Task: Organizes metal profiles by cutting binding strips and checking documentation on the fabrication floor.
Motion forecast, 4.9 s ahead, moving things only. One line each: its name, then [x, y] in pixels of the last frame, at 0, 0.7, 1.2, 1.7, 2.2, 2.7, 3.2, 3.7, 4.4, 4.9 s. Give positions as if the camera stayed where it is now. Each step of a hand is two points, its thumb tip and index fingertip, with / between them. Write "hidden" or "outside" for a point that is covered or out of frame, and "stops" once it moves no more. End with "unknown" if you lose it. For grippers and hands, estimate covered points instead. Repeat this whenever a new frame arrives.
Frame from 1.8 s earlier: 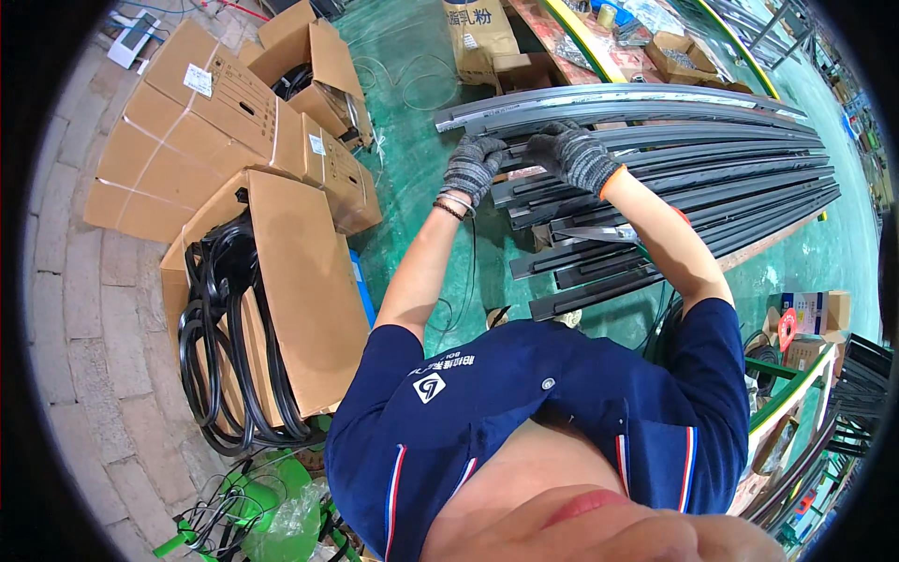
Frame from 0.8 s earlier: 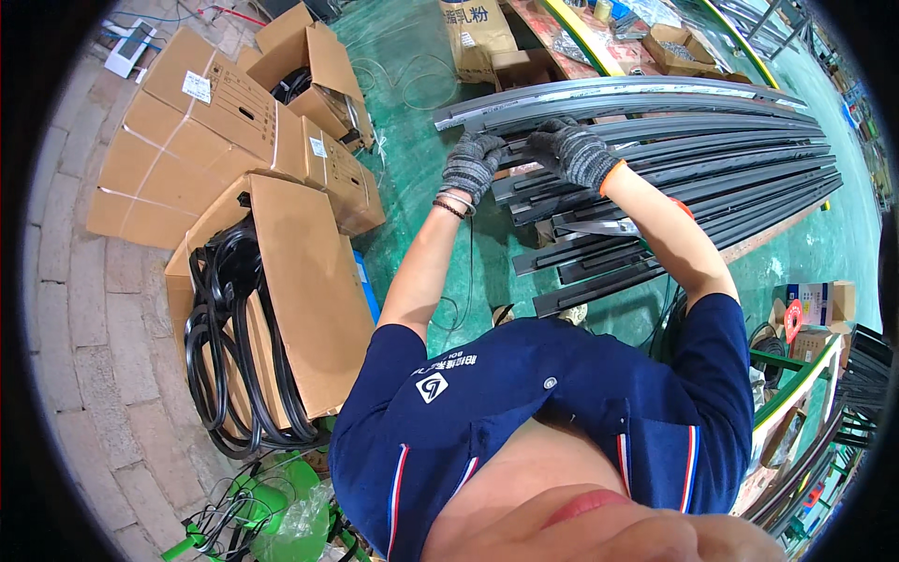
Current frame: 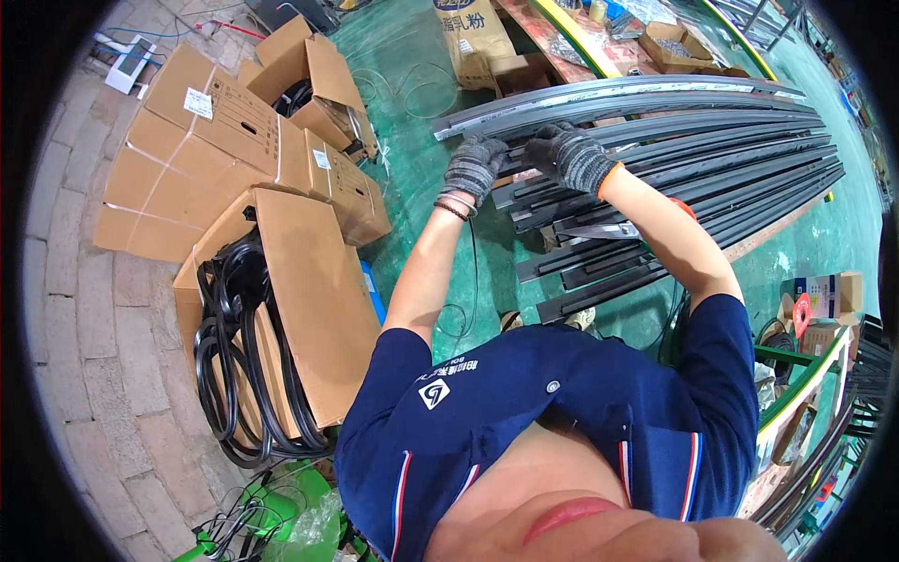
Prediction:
thin black rubber strip: [473, 246] [441, 235] [461, 224] [453, 163] [456, 171] [451, 240] hidden hidden hidden hidden
left hand: [502, 157]/[501, 147] [462, 170]/[462, 157] [471, 171]/[471, 156] [440, 180]/[435, 174] [455, 177]/[446, 169] [446, 163]/[443, 153] [443, 161]/[441, 153] [465, 154]/[466, 146] [468, 155]/[475, 149] [474, 154]/[475, 146]
right hand: [538, 159]/[534, 150] [551, 157]/[544, 148] [557, 153]/[555, 142] [598, 130]/[595, 125] [625, 127]/[626, 125] [635, 118]/[637, 118] [625, 127]/[624, 123] [676, 114]/[676, 115] [635, 123]/[637, 118] [622, 121]/[631, 115]

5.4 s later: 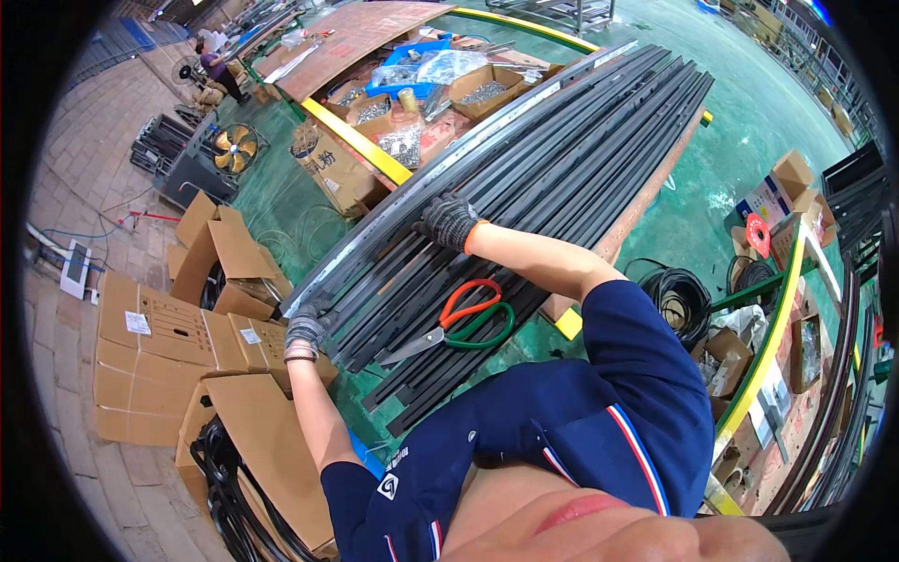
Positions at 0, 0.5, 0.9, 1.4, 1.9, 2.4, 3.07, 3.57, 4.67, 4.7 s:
left hand: [330, 315]/[325, 306] [332, 314]/[326, 305] [327, 319]/[323, 309] [328, 323]/[325, 311] [325, 323]/[324, 313] [322, 327]/[320, 318] [315, 329]/[315, 320] [309, 313]/[307, 310] [324, 271]/[312, 269] [325, 267]/[312, 264]
right hand: [418, 227]/[430, 218] [488, 152]/[504, 151] [437, 202]/[455, 195] [486, 154]/[495, 155] [528, 116]/[540, 122] [547, 104]/[556, 109] [548, 101]/[557, 107] [516, 148]/[526, 141] [716, 334]/[726, 320] [729, 333]/[738, 322]

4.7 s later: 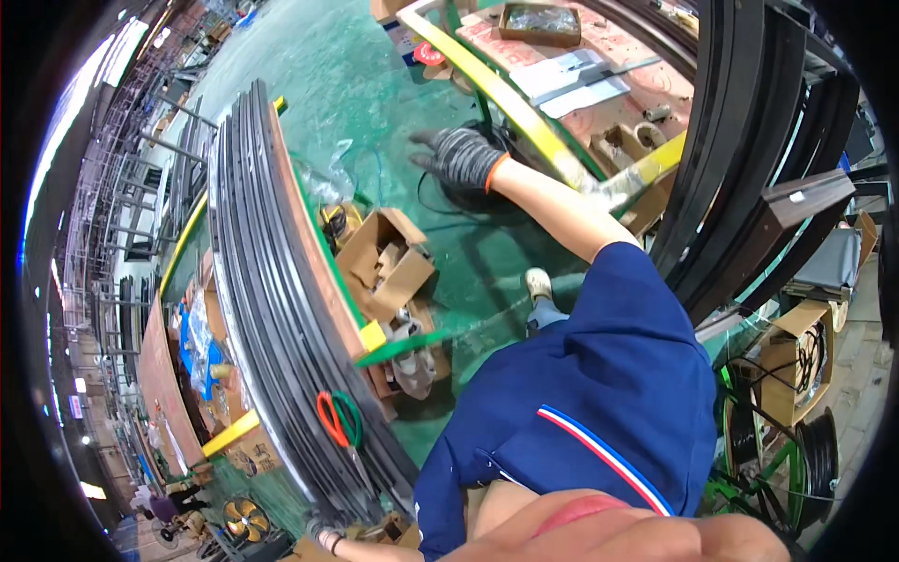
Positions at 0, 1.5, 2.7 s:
left hand: [310, 495]/[310, 502] [432, 66]/[433, 63] [427, 85]/[424, 84]
right hand: [420, 161]/[422, 140] [574, 82]/[588, 74] [587, 84]/[598, 83]

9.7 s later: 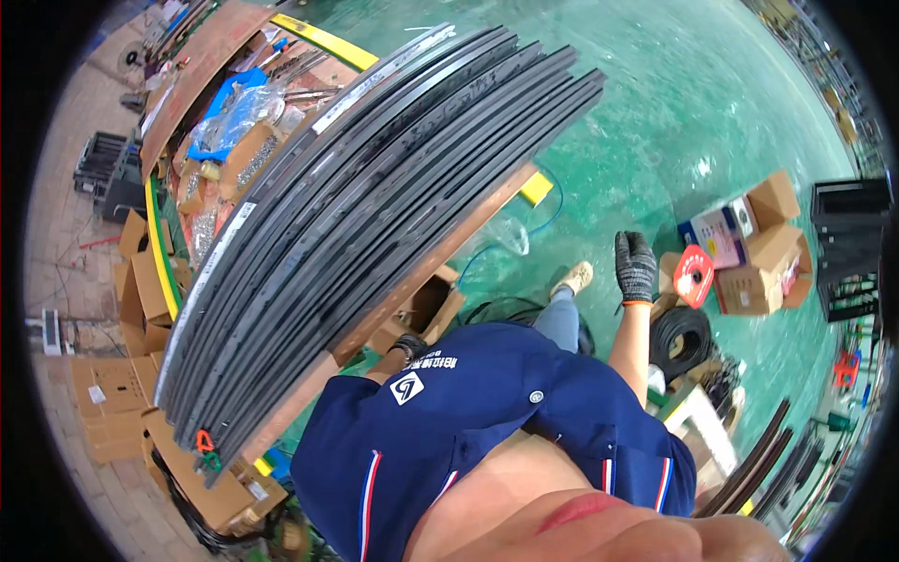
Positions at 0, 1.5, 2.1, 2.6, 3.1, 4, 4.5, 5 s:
printed white paper sheets: hidden hidden [268, 33] [268, 33] [268, 33] [276, 34] [285, 23] [289, 22]
left hand: [430, 347]/[425, 348] [570, 118]/[565, 128] [534, 67]/[532, 74] [430, 4]/[429, 11] [359, 23]/[360, 26] [274, 55]/[273, 61] [302, 29]/[304, 36] [311, 23]/[313, 30]
right hand: [622, 237]/[627, 237] [647, 79]/[648, 80] [538, 1]/[538, 2] outside outside [261, 44]/[256, 52] [270, 26]/[265, 31] [262, 34]/[256, 40]

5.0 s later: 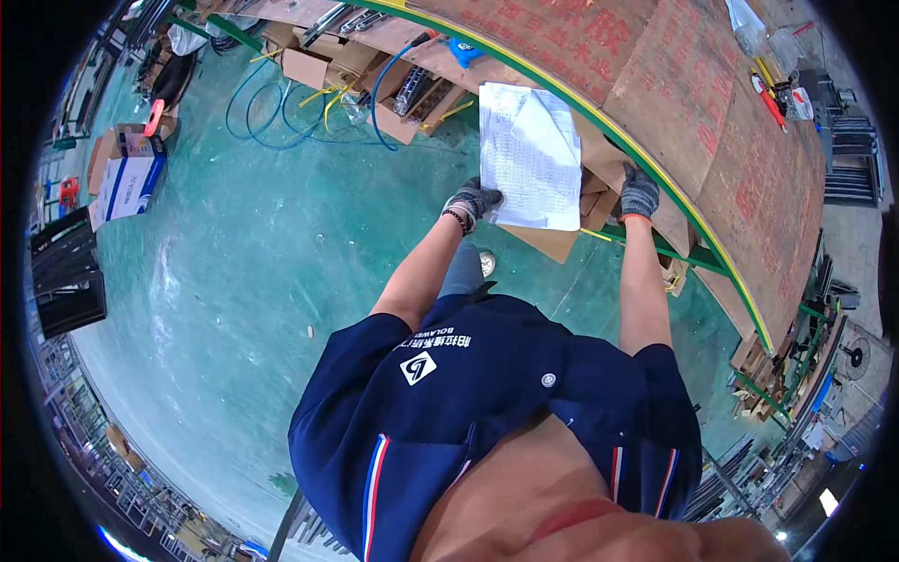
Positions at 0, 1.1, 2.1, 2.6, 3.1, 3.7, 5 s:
left hand: [501, 195]/[494, 185] [503, 192]/[495, 183] [508, 205]/[499, 177] [513, 205]/[504, 179] [512, 206]/[506, 180] [520, 208]/[515, 189] [478, 163]/[477, 152]
right hand: [624, 167]/[635, 161] [574, 135]/[583, 128] [494, 115]/[535, 98] [518, 114]/[530, 118] [520, 111]/[530, 106] [571, 141]/[574, 138] [616, 149]/[633, 143]

